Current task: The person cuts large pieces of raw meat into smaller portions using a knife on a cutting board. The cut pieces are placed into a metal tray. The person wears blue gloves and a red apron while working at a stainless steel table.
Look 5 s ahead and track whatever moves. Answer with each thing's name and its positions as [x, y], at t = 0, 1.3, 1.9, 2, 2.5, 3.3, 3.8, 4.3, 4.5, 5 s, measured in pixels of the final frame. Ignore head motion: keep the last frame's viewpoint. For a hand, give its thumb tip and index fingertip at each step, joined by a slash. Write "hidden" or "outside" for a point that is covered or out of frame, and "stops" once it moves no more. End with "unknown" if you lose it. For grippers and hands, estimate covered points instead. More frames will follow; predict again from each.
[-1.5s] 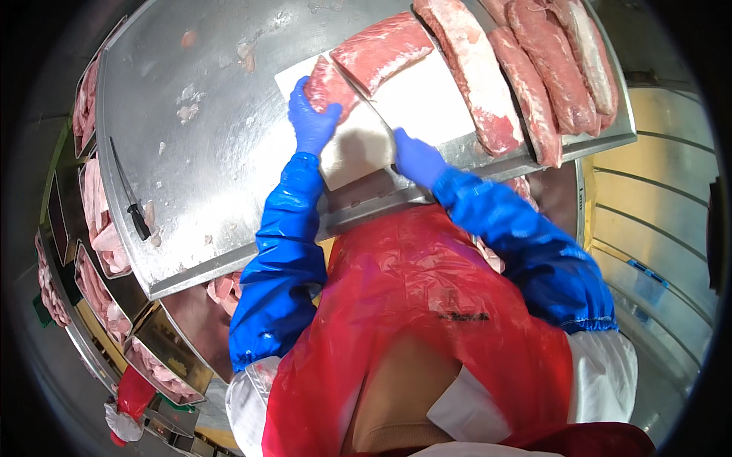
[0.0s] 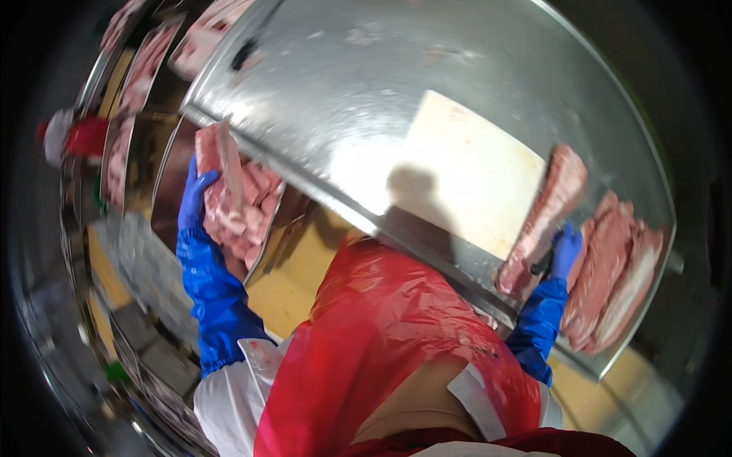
large butcher knife: [551, 249] [553, 170] [517, 203] [512, 191] [471, 197] [475, 193] [493, 210] [414, 145] [415, 140] [484, 181]
fat-backed pork loin: [542, 217] [552, 212] [447, 176] [447, 175] [455, 180] [460, 173] [435, 161] [434, 159] [435, 159] [425, 156]
left hand: [218, 172]/[216, 148] [515, 172]/[521, 188] [392, 191]/[404, 138] [410, 192]/[436, 142] [428, 195]/[458, 144] [439, 195]/[467, 142] [402, 146]/[398, 102] [380, 177]/[390, 136] [379, 176]/[389, 137] [387, 189]/[417, 149]
right hand: [563, 225]/[563, 227] [533, 211]/[534, 204] [495, 227]/[498, 225] [486, 223]/[492, 220] [450, 238]/[452, 238] [460, 229]/[464, 223] [475, 242]/[480, 243] [403, 189]/[413, 186] [404, 188]/[414, 186] [465, 204]/[464, 208]

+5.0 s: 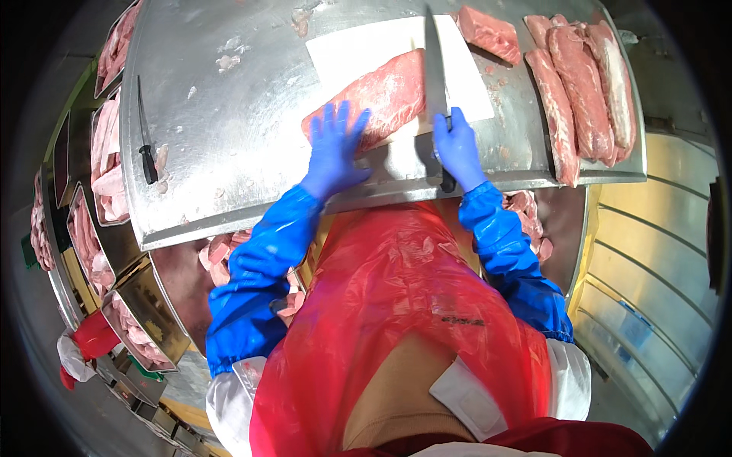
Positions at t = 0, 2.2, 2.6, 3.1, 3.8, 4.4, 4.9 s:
large butcher knife: [436, 86] [401, 52] [373, 54] [360, 57] [455, 100] [526, 13] [513, 62]
fat-backed pork loin: [369, 105] [396, 63] [401, 57] [403, 53] [471, 70] [442, 61] [411, 74]
thick pork chunk: [489, 34] [489, 34] [489, 34] [489, 34] [489, 34] [519, 34] [531, 97]
small pork end piece: hidden hidden hidden [359, 79] [572, 204] hidden hidden
left hand: [363, 158]/[359, 106] [336, 135]/[302, 112] [375, 111]/[342, 69] [378, 104]/[363, 78] [525, 155]/[526, 133] [450, 79]/[430, 31] [401, 82]/[393, 56]
right hand: [437, 117]/[439, 121] [430, 92]/[430, 87] [404, 86]/[407, 82] [390, 90]/[389, 86] [455, 168]/[460, 167] [526, 32]/[521, 26] [521, 87]/[520, 80]

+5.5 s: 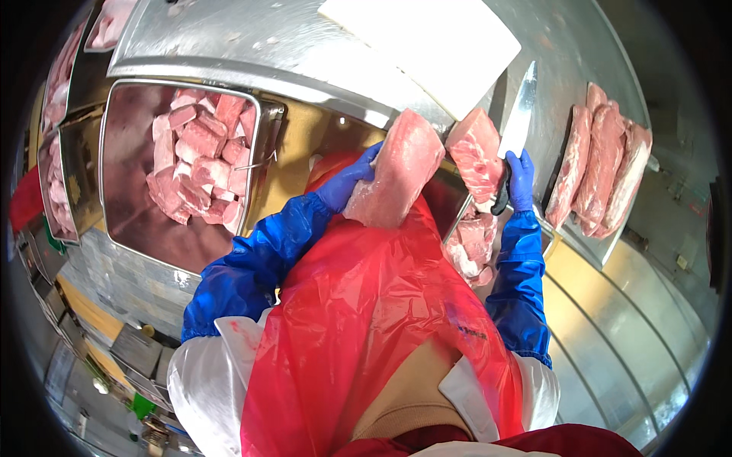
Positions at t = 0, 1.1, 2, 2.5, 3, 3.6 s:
large butcher knife: [518, 123] [225, 21] [486, 104] [521, 76] [531, 40] [534, 75]
white cutting board: [429, 40] [429, 40] [429, 40] outside [457, 62] [499, 101]
fat-backed pork loin: [396, 169] [227, 153] hidden hidden hidden hidden
thick pork chunk: [476, 154] [248, 76] hidden hidden hidden hidden
left hand: [381, 174]/[393, 142] [220, 164]/[224, 143] [361, 34]/[355, 17] outside [423, 51]/[402, 26] outside
right hand: [508, 153]/[506, 146] [261, 51]/[252, 40] [467, 143]/[463, 149] [512, 99]/[507, 98] [531, 58]/[524, 55] [529, 88]/[530, 89]

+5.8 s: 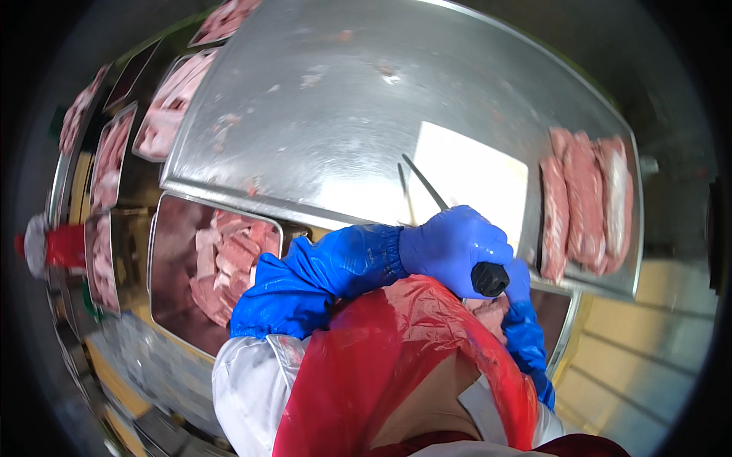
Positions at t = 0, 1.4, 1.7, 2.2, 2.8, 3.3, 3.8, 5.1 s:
large butcher knife: hidden [510, 306] [569, 250] [553, 202] [513, 195] [485, 195] [473, 184] [318, 171]
black-handled honing steel: [448, 214] [313, 155] stops
slender pork loin: [554, 217] [554, 217] [554, 217] [543, 203] [468, 187] [474, 183] [474, 178] [234, 240]
pink pork loin half: hidden hidden hidden hidden hidden hidden [503, 177] [275, 217]
left hand: [492, 287]/[491, 270] [438, 218]/[436, 210] [529, 234]/[526, 241] [526, 207]/[526, 209] [415, 183]/[414, 158] [450, 209]/[457, 159] [450, 201]/[454, 156] [230, 240]/[241, 234]
right hand: [489, 259]/[501, 264] [491, 325]/[468, 340] [557, 277]/[555, 277] [535, 238]/[538, 231] [503, 238]/[506, 234] [490, 236]/[493, 230] [476, 218]/[477, 210] [323, 189]/[312, 185]

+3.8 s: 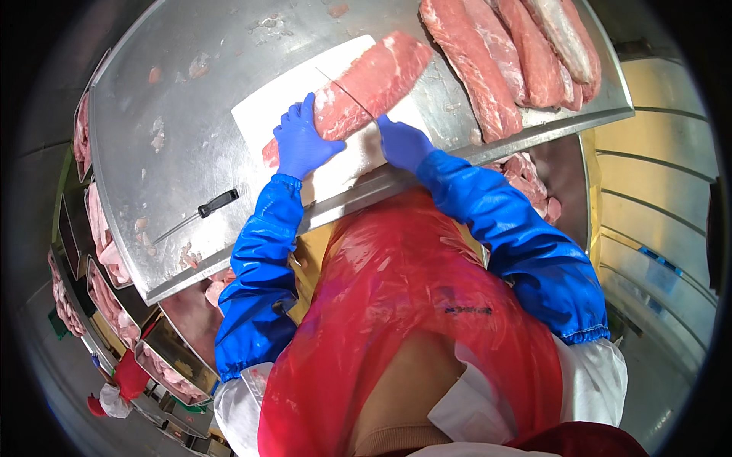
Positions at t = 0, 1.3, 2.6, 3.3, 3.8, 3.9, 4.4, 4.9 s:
large butcher knife: [357, 103] [197, 246] [365, 77] [342, 98] [443, 46] [439, 36] [172, 264] [485, 42]
slender pork loin: [349, 101] [208, 319] hidden hidden hidden hidden hidden hidden
pink pork loin half: [385, 71] [213, 286] hidden hidden hidden hidden hidden hidden
broad pink pork loin: [471, 69] [471, 69] [344, 102] [331, 96] [360, 47] [377, 63] [195, 345] hidden
rounded pork loin half: hidden hidden hidden [378, 67] [400, 69] [416, 60] [194, 308] hidden
left hand: [340, 143]/[309, 97] [207, 320]/[213, 304] [328, 122]/[314, 98] [329, 140]/[301, 97] [356, 38]/[369, 45] [364, 59]/[372, 65] [191, 351]/[198, 334] [388, 129]/[406, 123]
right hand: [385, 135]/[382, 124] [210, 257]/[205, 255] [386, 118]/[388, 117] [371, 131]/[370, 127] [443, 68]/[434, 65] [439, 54]/[432, 51] [200, 275]/[204, 265] [492, 72]/[493, 65]

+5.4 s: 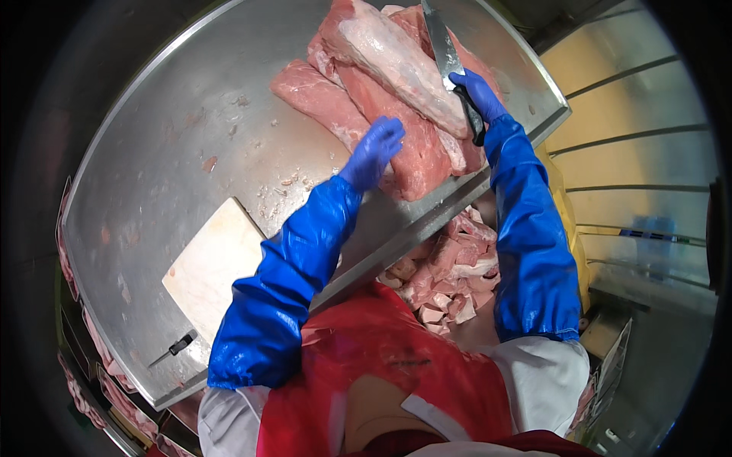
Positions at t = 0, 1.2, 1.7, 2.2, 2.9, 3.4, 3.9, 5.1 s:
large butcher knife: [447, 59] [249, 258] [216, 263] [228, 307] [269, 308] [228, 236] [197, 297] [210, 291]
pork loin with white membrane: [400, 66] [191, 336] [206, 325] [204, 321] [187, 320] [173, 313] stops
flat pork loin half: hidden hidden hidden hidden [228, 250] [238, 276] [215, 429] hidden
left hand: [382, 126]/[394, 119] [252, 338]/[238, 318] [224, 321]/[194, 297] [233, 336]/[190, 317] [186, 312]/[172, 308] [234, 284]/[234, 265] [204, 382]/[192, 385] [214, 324]/[200, 322]
right hand: [448, 75]/[438, 75] [264, 286]/[269, 287] [239, 289]/[245, 284] [258, 327]/[258, 320] [314, 325]/[314, 314] [240, 259]/[243, 249] [218, 313]/[222, 306] [249, 307]/[247, 302]

